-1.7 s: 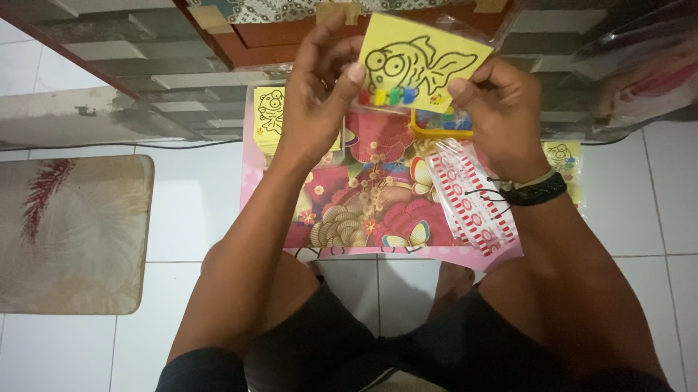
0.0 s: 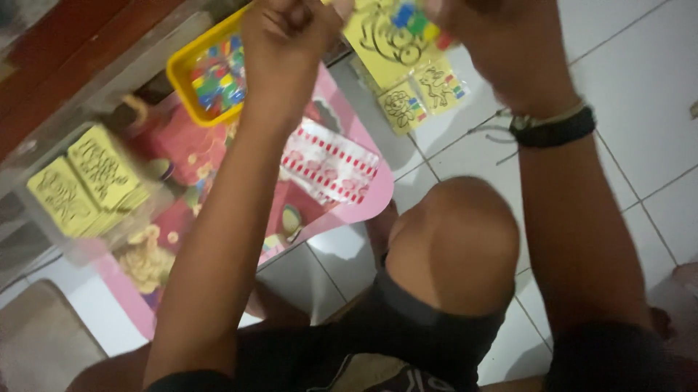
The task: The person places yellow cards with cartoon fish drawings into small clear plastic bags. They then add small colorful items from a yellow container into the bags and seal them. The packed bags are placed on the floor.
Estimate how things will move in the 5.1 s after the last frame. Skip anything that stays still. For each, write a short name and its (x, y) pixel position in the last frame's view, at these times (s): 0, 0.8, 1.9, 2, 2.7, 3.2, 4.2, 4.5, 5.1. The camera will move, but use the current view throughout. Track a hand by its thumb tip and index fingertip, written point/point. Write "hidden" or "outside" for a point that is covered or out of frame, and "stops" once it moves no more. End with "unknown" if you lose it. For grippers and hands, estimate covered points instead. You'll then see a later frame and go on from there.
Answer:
packed clear bag with fish card and colorful pieces: (395, 33) (402, 111) (393, 104) stops
small clear plastic bag: hidden hidden hidden hidden hidden (254, 137) (256, 133) (219, 116) (84, 115)
left hand: (342, 5)/(308, 33) (357, 71)/(359, 48) (343, 95)/(351, 74) (304, 113)/(311, 94) (228, 157)/(227, 140) (246, 148)/(235, 129) (222, 118)/(227, 116) (167, 103)/(177, 95) (2, 123)/outside
right hand: (437, 5)/outside (422, 117)/(425, 118) (398, 105)/(402, 109) (393, 85)/(394, 84) (261, 116)/(278, 103) (262, 124)/(262, 124) (308, 182)/(309, 161) (305, 186)/(310, 169) (151, 119)/(151, 116)

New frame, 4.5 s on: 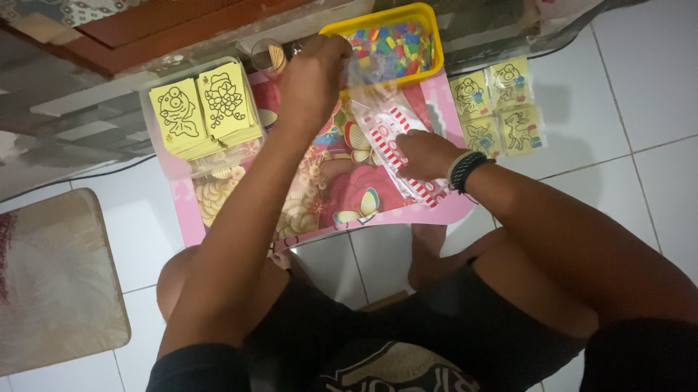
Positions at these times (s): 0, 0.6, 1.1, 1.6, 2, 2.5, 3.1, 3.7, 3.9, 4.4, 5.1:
small clear plastic bag: (371, 87) (307, 45) (261, 100) (274, 112) (273, 120) (241, 116) (251, 116) (271, 114) (272, 119) (172, 96) (118, 121)
left hand: (334, 62)/(347, 57) (254, 28)/(257, 27) (251, 85)/(222, 44) (266, 102)/(264, 89) (275, 108)/(266, 99) (201, 85)/(205, 93) (254, 116)/(223, 53) (271, 134)/(266, 109) (270, 134)/(258, 124) (158, 115)/(144, 102) (117, 130)/(93, 115)
right hand: (399, 175)/(407, 162) (344, 68)/(345, 66) (295, 77)/(294, 80) (286, 77)/(286, 74) (272, 74)/(267, 74) (250, 74)/(246, 101) (266, 87)/(258, 70) (272, 92)/(261, 56) (271, 91)/(257, 60) (271, 104)/(260, 100) (201, 147)/(195, 126)

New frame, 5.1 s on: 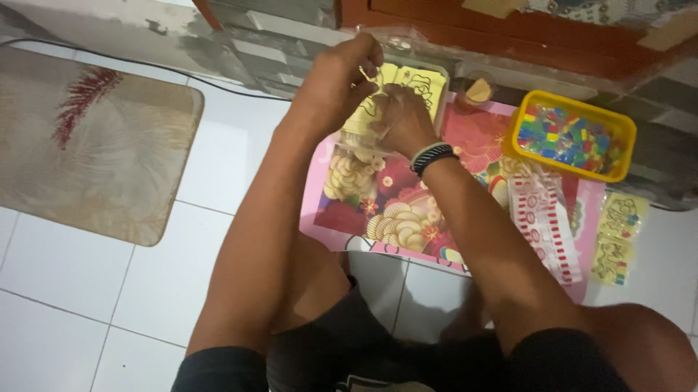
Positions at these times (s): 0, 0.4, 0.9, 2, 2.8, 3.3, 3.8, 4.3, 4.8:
small clear plastic bag: (382, 82) (375, 80) (410, 65) (528, 177) (536, 181) (515, 179) (528, 181) (522, 187) (523, 178)
yellow card with cartoon fish: (366, 111) (363, 111) (444, 78) (614, 124) (671, 103) (648, 123) (666, 122) (616, 139) (579, 159)
left hand: (368, 86)/(374, 67) (361, 86)/(365, 65) (388, 87)/(386, 66) (527, 157)/(537, 145) (538, 159)/(547, 150) (507, 149)/(531, 134) (519, 155)/(541, 134) (523, 156)/(533, 144) (527, 161)/(532, 157)
right hand: (373, 128)/(380, 108) (387, 111)/(382, 111) (467, 83)/(473, 75) (577, 148)/(590, 122) (600, 127)/(610, 101) (587, 145)/(591, 114) (599, 146)/(604, 115) (569, 160)/(563, 135) (572, 140)/(582, 125)

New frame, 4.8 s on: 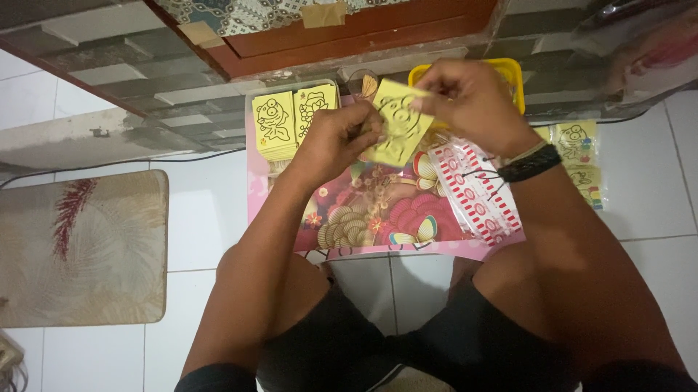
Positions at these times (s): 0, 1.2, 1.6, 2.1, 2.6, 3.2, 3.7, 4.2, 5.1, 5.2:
small clear plastic bag: (384, 152) (374, 165) (339, 124) (366, 136) (381, 153) (387, 134) (393, 113) (411, 106) (361, 79) (358, 79)
yellow card with cartoon fish: (397, 123) (373, 170) (337, 137) (361, 145) (374, 165) (379, 138) (385, 117) (402, 110) (345, 90) (345, 90)
left hand: (382, 138)/(381, 133) (379, 135)/(377, 127) (335, 105)/(329, 104) (363, 123)/(362, 120) (387, 140)/(388, 93) (374, 133)/(358, 129) (398, 148)/(377, 80) (399, 142)/(395, 72) (356, 121)/(323, 45) (356, 122)/(325, 47)
right hand: (412, 105)/(414, 90) (387, 128)/(389, 130) (462, 60)/(458, 59) (417, 80)/(406, 77) (404, 148)/(401, 147) (394, 134)/(440, 131) (399, 118)/(429, 124) (416, 106)/(435, 115) (446, 110)/(431, 85) (452, 106)/(439, 89)

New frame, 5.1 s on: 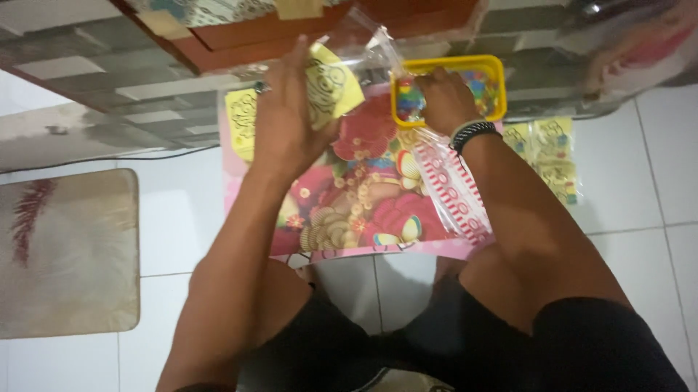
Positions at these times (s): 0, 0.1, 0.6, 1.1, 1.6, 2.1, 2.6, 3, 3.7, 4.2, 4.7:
small clear plastic bag: (344, 76) (340, 76) (353, 68) (375, 78) (381, 88) (386, 92) (386, 73) (370, 95) (375, 93) (373, 96) (362, 80)
yellow card with cartoon fish: (327, 87) (327, 88) (335, 81) (357, 87) (366, 92) (374, 97) (375, 72) (360, 93) (361, 92) (360, 95) (346, 82)
strip of small colorful packets: hidden hidden (477, 21) (428, 74) (416, 88) (403, 90) (403, 86) (379, 105) (381, 109) (377, 112) (367, 97)
left hand: (339, 120)/(302, 39) (338, 121)/(304, 41) (343, 121)/(307, 36) (338, 107)/(336, 45) (361, 111)/(350, 52) (358, 119)/(361, 58) (381, 115)/(289, 24) (365, 107)/(354, 95) (361, 105)/(350, 94) (369, 104)/(358, 93) (356, 101)/(345, 92)
right hand: (430, 106)/(414, 80) (435, 102)/(423, 85) (475, 23)/(479, 14) (431, 72)/(443, 84) (412, 85)/(430, 91) (415, 91)/(418, 85) (409, 88)/(418, 84) (385, 113)/(396, 99) (398, 110)/(399, 97) (381, 110)/(384, 103) (395, 99)/(380, 98)

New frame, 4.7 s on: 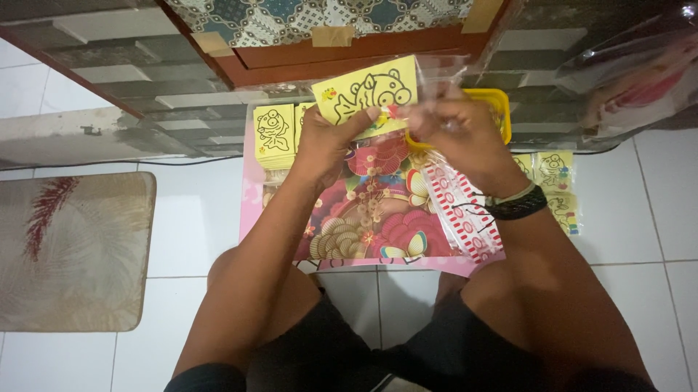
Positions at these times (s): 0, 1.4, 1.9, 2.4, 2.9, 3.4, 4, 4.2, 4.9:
small clear plastic bag: (382, 98) (379, 96) (395, 102) (402, 110) (408, 111) (354, 66) (343, 66) (344, 65) (335, 61)
yellow card with cartoon fish: (368, 99) (362, 98) (384, 101) (394, 112) (397, 112) (337, 71) (327, 72) (329, 72) (320, 69)
strip of small colorful packets: (385, 113) (371, 123) (386, 134) (387, 132) (389, 130) (331, 96) (321, 96) (322, 96) (315, 93)
left hand: (374, 117)/(365, 109) (366, 116)/(354, 112) (391, 123)/(337, 61) (388, 142)/(384, 79) (389, 143)/(386, 82) (341, 107)/(314, 43) (339, 113)/(295, 45) (335, 112)/(293, 45) (331, 109)/(286, 43)
right hand: (411, 114)/(398, 113) (443, 90)/(433, 83) (427, 104)/(429, 103) (414, 113)/(418, 117) (422, 110)/(426, 112) (452, 80)/(446, 81) (344, 95)/(355, 90) (337, 93)/(347, 87) (363, 93)/(369, 90)

